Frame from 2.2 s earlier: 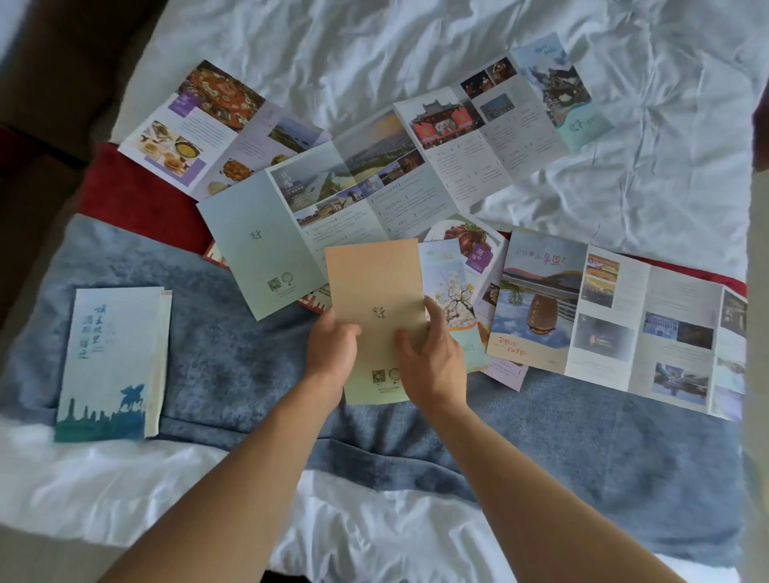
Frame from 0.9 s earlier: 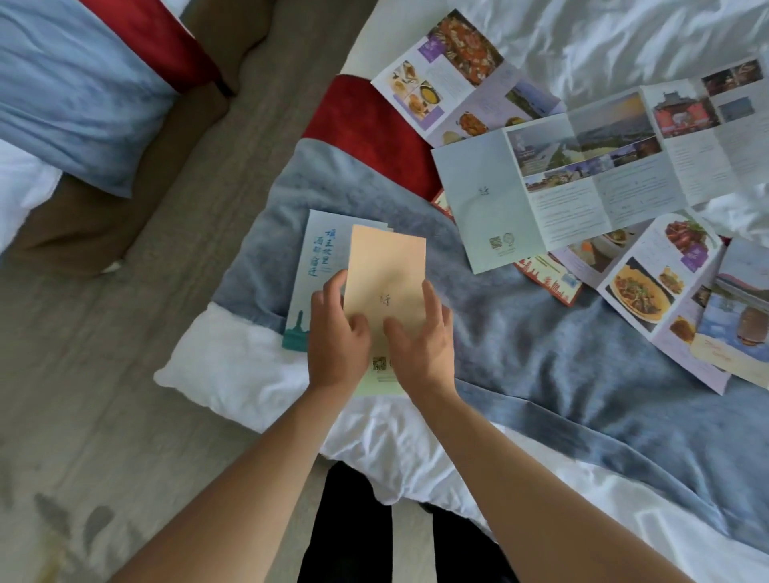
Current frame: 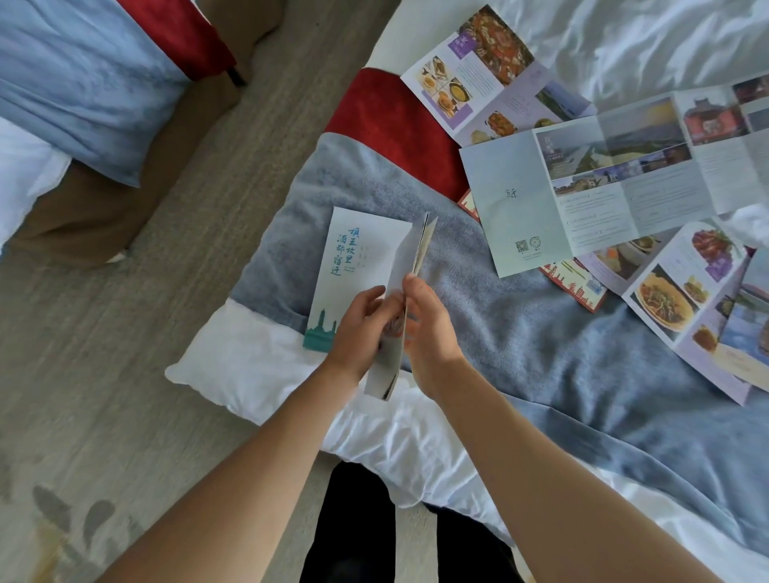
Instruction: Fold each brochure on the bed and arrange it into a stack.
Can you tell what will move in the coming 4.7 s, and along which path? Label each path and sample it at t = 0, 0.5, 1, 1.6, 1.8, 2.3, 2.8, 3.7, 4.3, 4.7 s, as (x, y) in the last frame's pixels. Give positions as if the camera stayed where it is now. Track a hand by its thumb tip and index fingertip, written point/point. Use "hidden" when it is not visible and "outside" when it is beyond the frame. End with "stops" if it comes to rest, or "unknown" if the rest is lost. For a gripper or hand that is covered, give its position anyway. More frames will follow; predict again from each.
blossom brochure with peach back: (399, 301) (381, 291) (368, 283) (366, 278) (367, 279) (366, 287) stops
green horse statue brochure: (637, 171) (637, 171) (637, 171) (637, 171) (637, 171) (637, 171) (637, 171) (640, 170) (647, 195) (610, 218)
left hand: (400, 292)/(404, 290) (375, 310)/(348, 265) (351, 313)/(351, 270) (346, 311)/(364, 279) (347, 304)/(364, 275) (369, 339)/(371, 250) (369, 330)/(362, 260) (515, 262)/(517, 268) (502, 307)/(514, 299) (490, 295)/(495, 290)
right hand: (396, 283)/(386, 286) (391, 308)/(431, 252) (369, 323)/(377, 274) (375, 328)/(377, 288) (371, 325)/(375, 288) (362, 335)/(383, 256) (368, 319)/(393, 245) (572, 310)/(602, 269) (595, 289)/(627, 251) (591, 280)/(579, 256)

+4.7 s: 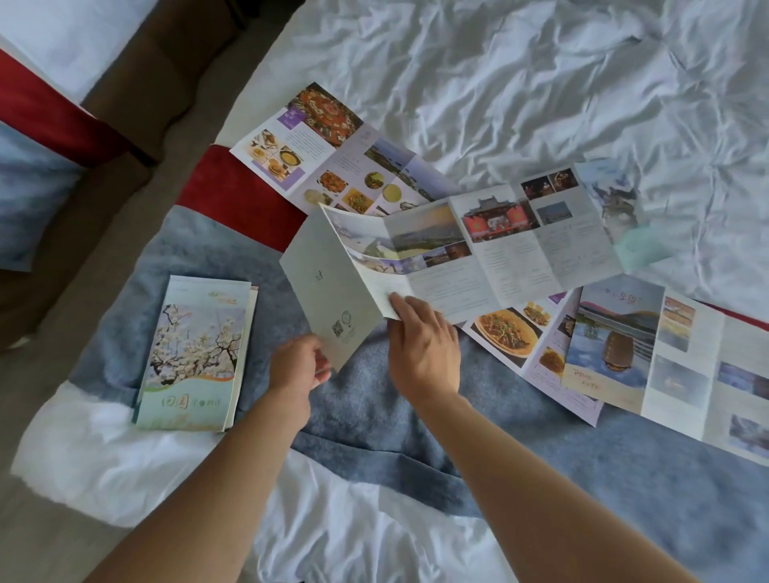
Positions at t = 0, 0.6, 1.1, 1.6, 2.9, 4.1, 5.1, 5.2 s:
green horse statue brochure: (463, 252) (439, 286) (445, 320) (448, 323) (408, 334) (396, 332) (372, 335) (363, 335)
left hand: (320, 344)/(328, 338) (347, 337)/(359, 325) (319, 366)/(329, 344) (325, 367)/(337, 352) (360, 349)/(355, 333) (365, 345)/(357, 311) (349, 347)/(324, 301) (333, 353)/(317, 302)
right hand: (393, 320)/(390, 297) (341, 358)/(353, 332) (378, 360)/(423, 332) (377, 364)/(394, 345) (396, 371)/(384, 352) (409, 364)/(408, 338) (410, 352)/(407, 309) (388, 357)/(399, 298)

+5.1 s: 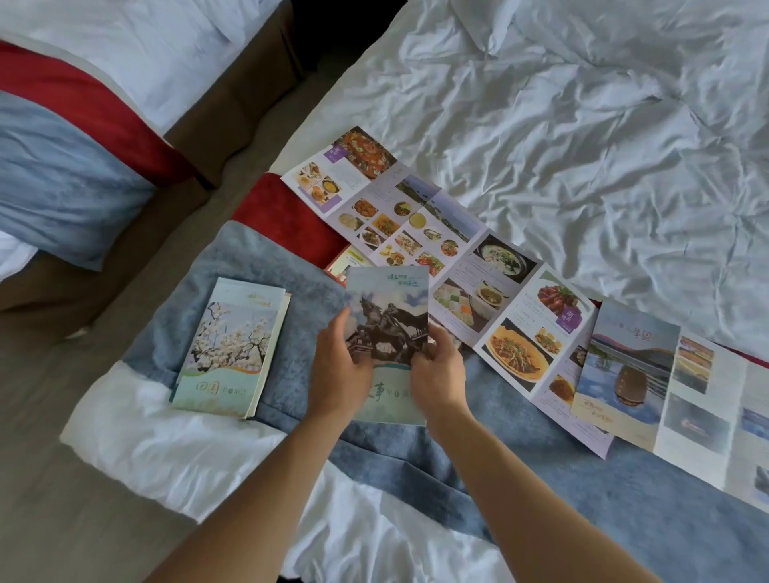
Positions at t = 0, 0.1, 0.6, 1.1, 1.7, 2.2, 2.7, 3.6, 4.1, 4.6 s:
green horse statue brochure: (388, 343) (379, 342) (256, 340) (239, 341) (244, 345) (242, 344) (231, 345) stops
purple food brochure with crab cover: (454, 264) (454, 264) (454, 264) (454, 264) (454, 264) (454, 264) (454, 264) (454, 262) (455, 265) (462, 294)
left hand: (366, 350)/(348, 306) (351, 354)/(342, 306) (222, 362)/(233, 338) (203, 369)/(217, 335) (217, 372)/(235, 337) (225, 368)/(238, 335) (313, 349)/(313, 317) (382, 253)/(372, 236) (397, 259)/(405, 250) (373, 284)/(359, 271)
right hand: (421, 359)/(422, 320) (400, 362)/(415, 309) (265, 374)/(272, 329) (240, 379)/(249, 342) (244, 373)/(250, 341) (246, 370)/(248, 342) (334, 358)/(341, 324) (393, 313)/(401, 283) (405, 283)/(439, 266) (452, 321)/(439, 323)

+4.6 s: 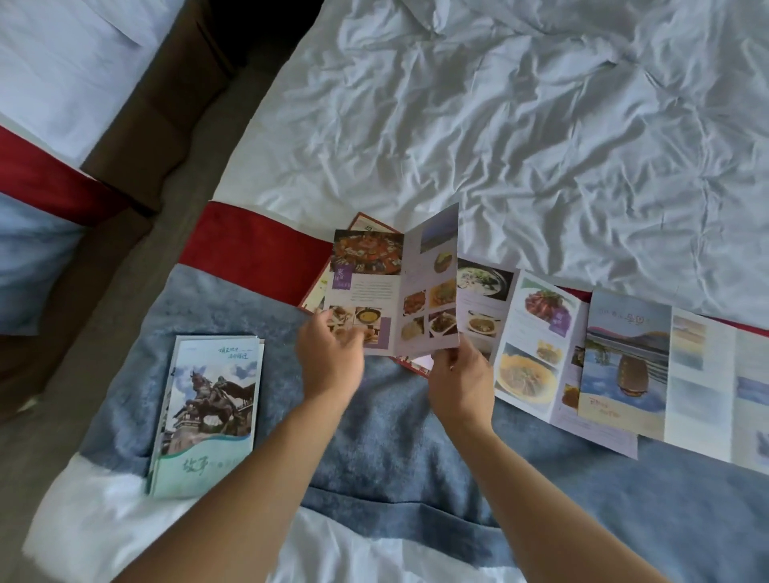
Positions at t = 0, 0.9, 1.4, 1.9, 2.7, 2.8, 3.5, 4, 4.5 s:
purple food brochure with crab cover: (451, 310) (505, 344) (500, 341) (509, 345) (513, 362) (544, 378) (540, 382) (397, 370) (226, 401)
left hand: (355, 321)/(337, 308) (468, 346)/(459, 340) (467, 378)/(459, 357) (468, 360)/(456, 348) (491, 370)/(486, 369) (498, 380)/(481, 362) (501, 380)/(501, 373) (352, 391)/(352, 378) (173, 427)/(169, 417)
right hand: (448, 349)/(435, 354) (469, 388)/(461, 372) (509, 382)/(521, 365) (527, 381)/(545, 370) (558, 422)/(559, 396) (568, 435)/(577, 407) (560, 416)/(575, 388) (428, 404)/(436, 356) (256, 434)/(264, 381)

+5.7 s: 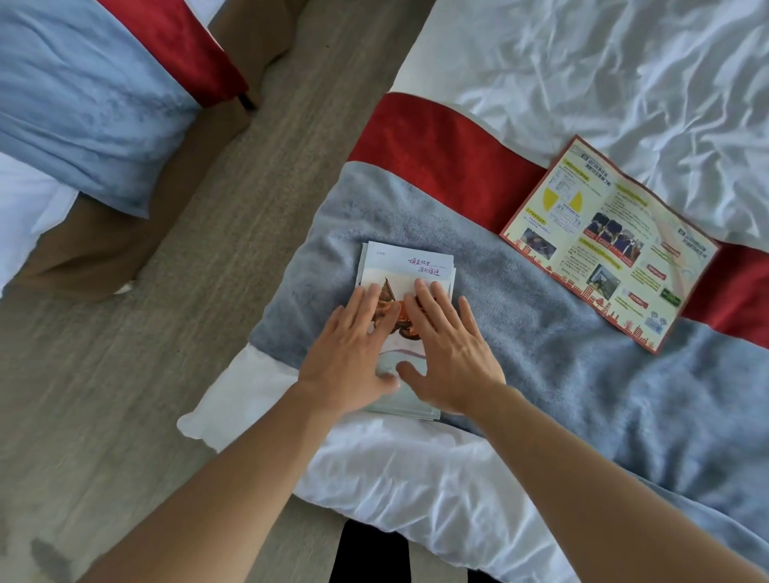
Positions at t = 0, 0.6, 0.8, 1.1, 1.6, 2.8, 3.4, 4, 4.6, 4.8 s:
red fire safety leaflet: (610, 244) (610, 244) (610, 244) (610, 244) (610, 244) (640, 280) (630, 324) (609, 314) (631, 338) (620, 344)
left hand: (400, 376)/(394, 299) (401, 374)/(389, 284) (398, 364)/(387, 269) (396, 359)/(386, 269) (542, 310)/(516, 283) (569, 272)/(523, 259) (585, 311)/(574, 302) (573, 329)/(581, 318) (606, 337)/(601, 291) (589, 343)/(605, 300)
right hand: (396, 362)/(411, 290) (398, 360)/(418, 269) (402, 356)/(419, 263) (404, 349)/(421, 264) (624, 315)/(664, 293) (707, 366)/(692, 346) (693, 381)/(670, 358) (670, 357)/(660, 339) (647, 366)/(659, 328) (630, 380)/(653, 319)

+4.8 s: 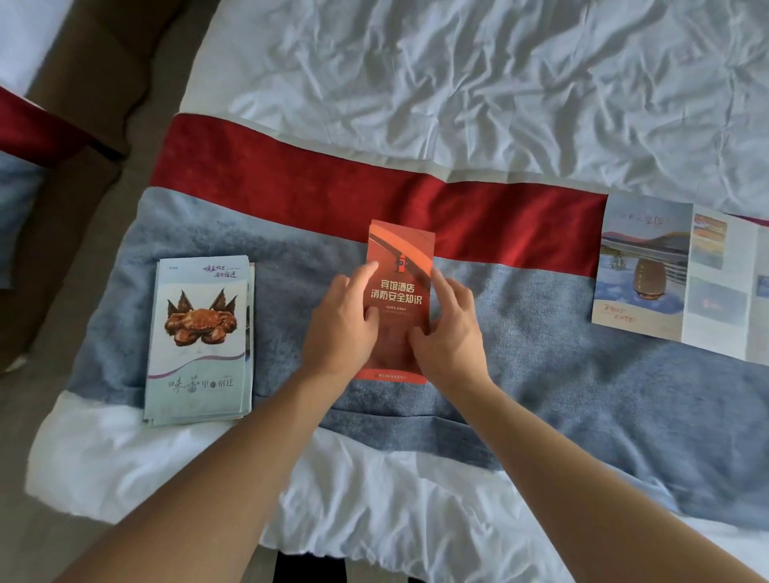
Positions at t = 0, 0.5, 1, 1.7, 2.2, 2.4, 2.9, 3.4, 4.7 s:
red fire safety leaflet: (396, 302) (268, 322) (195, 344) (199, 351) (199, 351) (199, 351) (199, 351) (199, 351) hidden
left hand: (366, 308)/(370, 263) (241, 334)/(245, 295) (167, 365)/(175, 327) (211, 394)/(194, 321) (217, 408)/(191, 319) (216, 408)/(192, 319) (231, 327)/(224, 310) (448, 321)/(437, 297) (636, 336)/(644, 301)
right hand: (414, 333)/(424, 271) (300, 356)/(280, 312) (224, 374)/(211, 346) (198, 394)/(222, 304) (211, 356)/(215, 278) (213, 354)/(217, 277) (270, 338)/(274, 284) (508, 342)/(525, 287) (692, 335)/(696, 325)

